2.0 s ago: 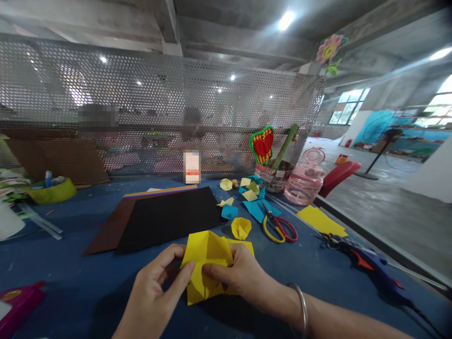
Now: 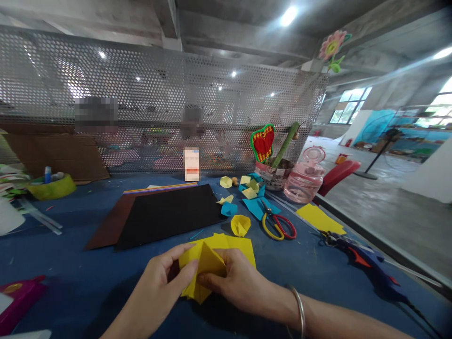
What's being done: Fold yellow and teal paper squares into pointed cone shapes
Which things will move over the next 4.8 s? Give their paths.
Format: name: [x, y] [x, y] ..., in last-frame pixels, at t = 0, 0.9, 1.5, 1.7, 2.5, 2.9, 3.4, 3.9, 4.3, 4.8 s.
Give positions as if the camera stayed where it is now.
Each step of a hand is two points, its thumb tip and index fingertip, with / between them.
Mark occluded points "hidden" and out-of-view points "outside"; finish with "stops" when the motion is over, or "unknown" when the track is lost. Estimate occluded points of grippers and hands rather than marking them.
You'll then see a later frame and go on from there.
creased yellow paper square: [201, 264] [206, 262] [199, 256] [198, 253] [194, 257] [189, 260] [184, 260] [190, 258] [191, 260] [194, 273]
left hand: [201, 260]/[206, 246] [187, 275]/[206, 240] [199, 264]/[204, 240] [202, 263]/[204, 242] [199, 257]/[205, 252] [197, 259]/[203, 250] [194, 257]/[203, 248] [185, 247]/[199, 248] [197, 265]/[205, 253] [204, 280]/[206, 263]
right hand: [203, 279]/[200, 280] [203, 279]/[205, 282] [199, 274]/[207, 274] [200, 268]/[205, 269] [205, 247]/[207, 240] [210, 254]/[200, 249] [201, 255]/[198, 253] [202, 254]/[206, 256] [201, 257]/[206, 258] [205, 262]/[199, 254]

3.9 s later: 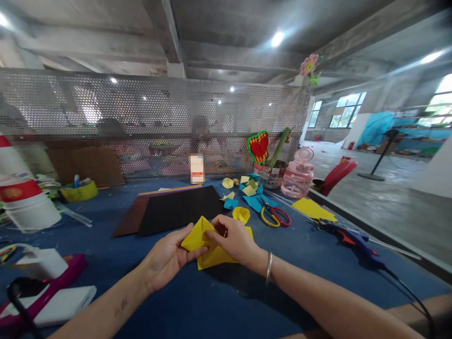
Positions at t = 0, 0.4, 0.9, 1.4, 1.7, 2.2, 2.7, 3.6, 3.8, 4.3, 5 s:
creased yellow paper square: [200, 234] [202, 233] [205, 242] [208, 242] [206, 245] [207, 242] [207, 242] [200, 238] [200, 239] [201, 238] [212, 238]
left hand: [195, 226]/[206, 227] [206, 234]/[212, 228] [211, 243]/[213, 237] [209, 245]/[212, 235] [209, 247]/[212, 241] [209, 241]/[213, 239] [208, 240]/[212, 232] [207, 239]/[204, 243] [207, 238]/[204, 243] [208, 241]/[204, 244] [214, 240]/[214, 228]
right hand: [209, 232]/[212, 233] [209, 234]/[213, 234] [211, 236]/[206, 230] [212, 234]/[210, 227] [212, 237]/[206, 232] [214, 232]/[210, 228] [214, 231]/[211, 228] [236, 197]/[238, 194] [243, 195]/[246, 192] [250, 203]/[252, 199] [257, 196]/[260, 194]

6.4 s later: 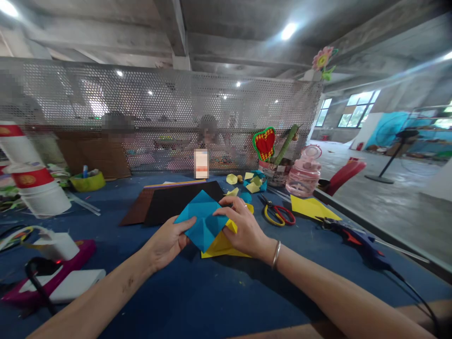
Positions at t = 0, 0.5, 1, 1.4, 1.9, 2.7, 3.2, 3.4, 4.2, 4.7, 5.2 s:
creased yellow paper square: [227, 234] [227, 234] [227, 234] [227, 234] [228, 232] [251, 209] [255, 208] stops
creased teal paper square: [203, 219] [202, 221] [208, 216] [217, 215] [205, 212] [209, 216] [216, 228] [215, 224] [211, 218] [208, 226] [211, 220]
left hand: [200, 218]/[207, 214] [202, 217]/[206, 213] [196, 209]/[206, 210] [203, 213]/[208, 209] [198, 212]/[198, 209] [200, 214]/[200, 212] [205, 223]/[203, 222] [204, 221]/[203, 221] [199, 219]/[196, 218] [192, 218]/[196, 214] [196, 220]/[197, 212]
right hand: [229, 226]/[214, 215] [225, 226]/[215, 220] [222, 223]/[214, 223] [220, 213]/[218, 212] [231, 223]/[223, 211] [251, 199]/[250, 195] [218, 217]/[220, 221] [219, 217]/[224, 220] [223, 216]/[221, 214] [226, 217]/[216, 215] [225, 218]/[218, 203]

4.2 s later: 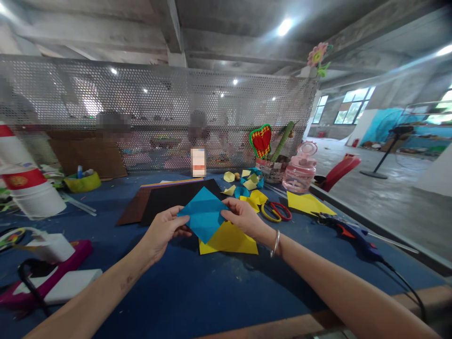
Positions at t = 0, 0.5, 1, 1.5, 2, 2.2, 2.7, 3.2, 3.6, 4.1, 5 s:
creased teal paper square: [204, 214] [202, 222] [203, 217] [206, 213] [206, 232] [202, 229] [197, 216] [197, 214] [198, 217] [194, 215] [200, 208]
left hand: [195, 216]/[193, 216] [189, 216]/[192, 211] [193, 217]/[193, 210] [197, 217]/[195, 204] [200, 214]/[208, 219] [204, 230]/[207, 218] [197, 217]/[199, 208] [195, 216]/[200, 206] [195, 215]/[199, 208] [192, 213]/[197, 205] [196, 216]/[195, 207]
right hand: [220, 213]/[218, 211] [223, 214]/[213, 212] [222, 215]/[215, 201] [219, 214]/[217, 207] [222, 220]/[213, 230] [225, 219]/[212, 225] [220, 217]/[212, 219] [214, 226]/[211, 221] [218, 222]/[212, 226] [215, 223]/[215, 223] [219, 215]/[225, 220]

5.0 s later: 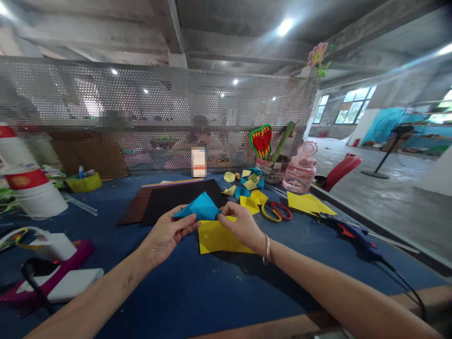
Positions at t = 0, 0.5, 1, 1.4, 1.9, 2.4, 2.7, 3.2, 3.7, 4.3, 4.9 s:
creased teal paper square: [201, 208] [198, 208] [199, 208] [199, 208] [205, 203] [209, 204] [210, 204] [209, 203] [209, 206] [206, 215] [222, 194]
large light green paper sheet: hidden [104, 215] [104, 215] [104, 215] [104, 215] [106, 215] [107, 215] [117, 209] [140, 205] [160, 200] [160, 200]
left hand: [197, 216]/[196, 207] [194, 213]/[190, 207] [190, 210]/[192, 205] [189, 210]/[194, 206] [185, 206]/[189, 206] [142, 216]/[145, 213] [151, 227]/[148, 221] [156, 220]/[153, 214] [170, 212]/[174, 199] [199, 217]/[199, 210] [201, 216]/[203, 209]
right hand: [219, 215]/[225, 220] [216, 217]/[222, 219] [216, 215]/[222, 217] [216, 216]/[222, 217] [221, 212]/[224, 209] [223, 211]/[225, 207] [223, 210]/[225, 206] [222, 210]/[225, 206] [222, 213]/[223, 207] [222, 224]/[219, 214] [238, 201]/[234, 196]

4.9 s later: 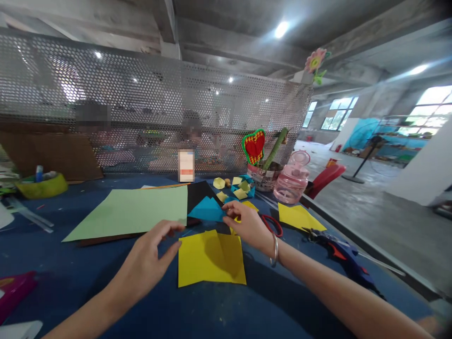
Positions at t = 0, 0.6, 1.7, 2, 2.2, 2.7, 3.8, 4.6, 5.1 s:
creased yellow paper square: [239, 218] [239, 218] [188, 253] [189, 254] [190, 254] [189, 256] [186, 248] stops
creased teal paper square: [208, 210] [214, 195] [205, 197] stops
left hand: [181, 240]/[184, 230] [186, 271]/[193, 260] [186, 245]/[191, 240] [187, 247]/[193, 241] [188, 247]/[194, 240] [189, 246]/[194, 240] [187, 247]/[189, 238] stops
right hand: [225, 218]/[222, 212] [232, 203]/[230, 194] [205, 251]/[194, 236] [210, 248]/[200, 230] [210, 249]/[202, 230] [201, 255]/[201, 233] [214, 215]/[209, 209] [221, 224]/[212, 209] [221, 225]/[213, 209]

